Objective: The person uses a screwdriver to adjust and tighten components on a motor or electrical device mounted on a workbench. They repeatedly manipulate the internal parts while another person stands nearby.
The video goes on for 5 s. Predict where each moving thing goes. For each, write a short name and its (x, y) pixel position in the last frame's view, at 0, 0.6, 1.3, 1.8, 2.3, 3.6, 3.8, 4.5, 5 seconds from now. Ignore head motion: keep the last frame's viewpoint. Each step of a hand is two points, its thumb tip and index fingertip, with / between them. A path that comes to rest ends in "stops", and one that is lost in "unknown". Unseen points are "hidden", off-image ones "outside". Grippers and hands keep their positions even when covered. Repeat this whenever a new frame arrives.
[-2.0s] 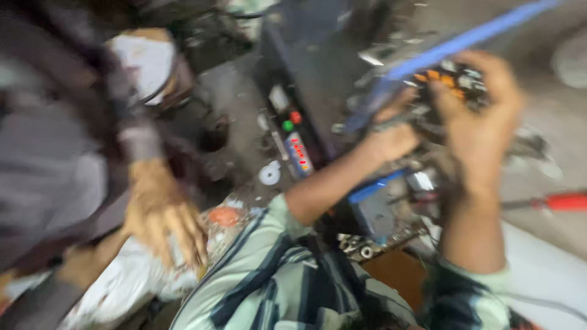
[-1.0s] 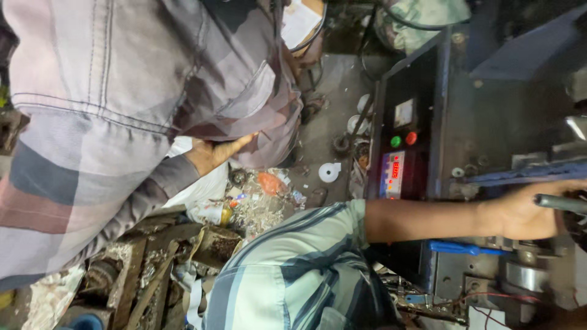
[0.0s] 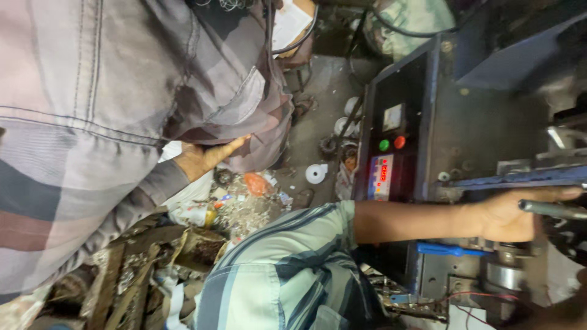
motor stator with copper coils and shaft: (569, 225) outside outside outside outside outside outside outside (586, 250)
left hand: (555, 200)/(569, 205) (564, 208)/(583, 224) (386, 71)/(407, 61) (564, 77)/outside (580, 61)/outside (565, 102)/(558, 108) (541, 96)/(547, 95) (483, 116)/(489, 127) (537, 255)/(542, 209)
right hand: outside/(577, 227) outside outside outside outside outside outside outside outside

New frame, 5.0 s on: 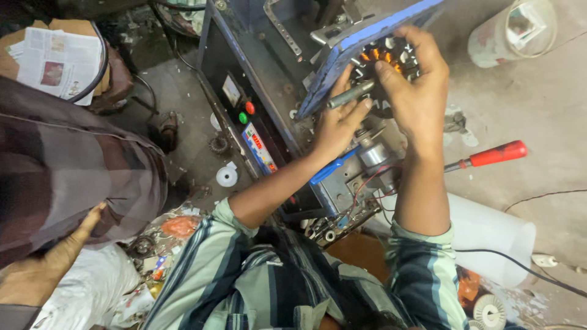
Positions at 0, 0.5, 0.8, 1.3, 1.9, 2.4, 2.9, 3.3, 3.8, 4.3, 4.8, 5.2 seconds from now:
motor stator with copper coils and shaft: (383, 78) (386, 106) (384, 113) (384, 111) (390, 95) (387, 89) (384, 87) (385, 87) (387, 82) stops
left hand: (367, 105)/(349, 66) (362, 110)/(367, 95) (363, 109)/(362, 106) (367, 104)/(366, 101) (352, 85)/(360, 69) (346, 81)/(353, 71) (344, 85)/(352, 77) (312, 114)/(320, 107) (228, 109)/(234, 107) (226, 116)/(227, 111) (232, 119)/(235, 116) (349, 118)/(357, 106)
right hand: (382, 68)/(399, 35) (383, 116)/(411, 100) (377, 128)/(402, 93) (375, 123)/(400, 98) (393, 92)/(415, 64) (387, 83)/(414, 53) (382, 80)/(406, 50) (385, 75)/(400, 53) (386, 74)/(401, 48) (387, 76)/(401, 52) (386, 74)/(401, 51) (389, 71)/(405, 43)

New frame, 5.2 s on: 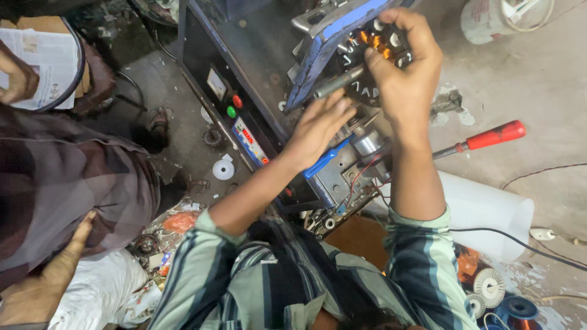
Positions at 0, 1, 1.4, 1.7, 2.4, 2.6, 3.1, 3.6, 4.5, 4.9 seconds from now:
left hand: (337, 104)/(344, 90) (338, 62)/(364, 57) (340, 63)/(362, 57) (338, 63)/(363, 58) (337, 63)/(366, 60) (337, 63)/(368, 60) (336, 64)/(367, 59) (336, 63)/(365, 58) (344, 60)/(363, 54) (342, 61)/(365, 53)

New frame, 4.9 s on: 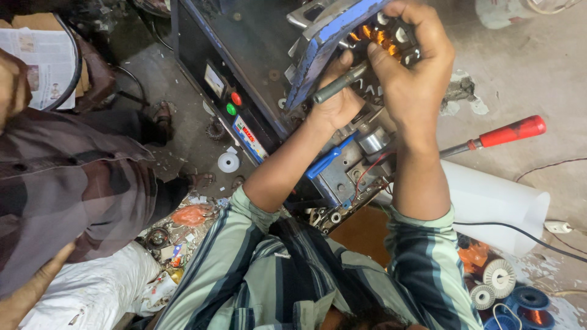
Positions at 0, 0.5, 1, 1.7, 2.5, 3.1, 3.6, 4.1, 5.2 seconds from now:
left hand: (344, 54)/(369, 43) (336, 55)/(366, 43) (344, 54)/(365, 46) (348, 55)/(369, 49) (341, 54)/(367, 38) (345, 53)/(367, 38) (348, 53)/(368, 42) (344, 56)/(366, 42) (239, 205)/(279, 182)

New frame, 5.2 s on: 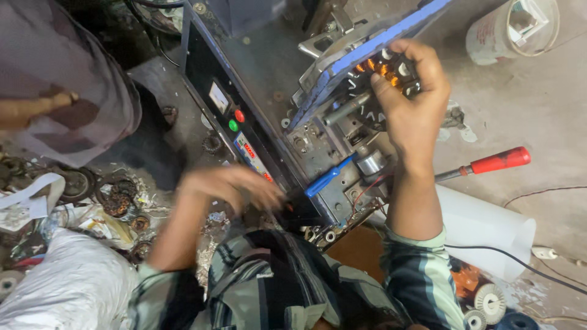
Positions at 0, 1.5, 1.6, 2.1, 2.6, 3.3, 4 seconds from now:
motor stator with copper coils and shaft: (380, 90) (384, 78) (386, 78) (387, 80) (379, 82) (388, 108) (398, 111)
metal winding arm with cylindrical knob: hidden hidden outside (290, 7) outside outside hidden
right hand: (377, 79)/(395, 52) (379, 66)/(401, 35) (382, 66)/(404, 33) (382, 70)/(403, 37) (375, 73)/(396, 39) (386, 116)/(421, 96) (405, 116)/(432, 96)

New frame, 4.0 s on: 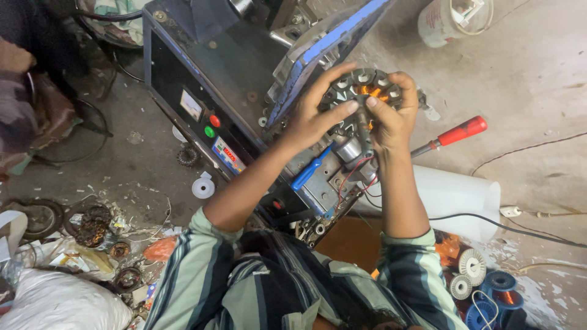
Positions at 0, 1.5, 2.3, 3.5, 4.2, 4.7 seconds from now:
motor stator with copper coils and shaft: (363, 97) (350, 91) (349, 92) (343, 86) (342, 83) (347, 75)
left hand: (350, 105)/(348, 66) (336, 86)/(348, 83) (335, 86)/(345, 79) (318, 128)/(323, 110) (207, 129)/(195, 117) (236, 134)/(233, 124)
right hand: (371, 101)/(392, 79) (349, 85)/(369, 59) (346, 83)/(367, 57) (342, 71)/(354, 50) (335, 73)/(343, 45) (347, 64)/(357, 36)

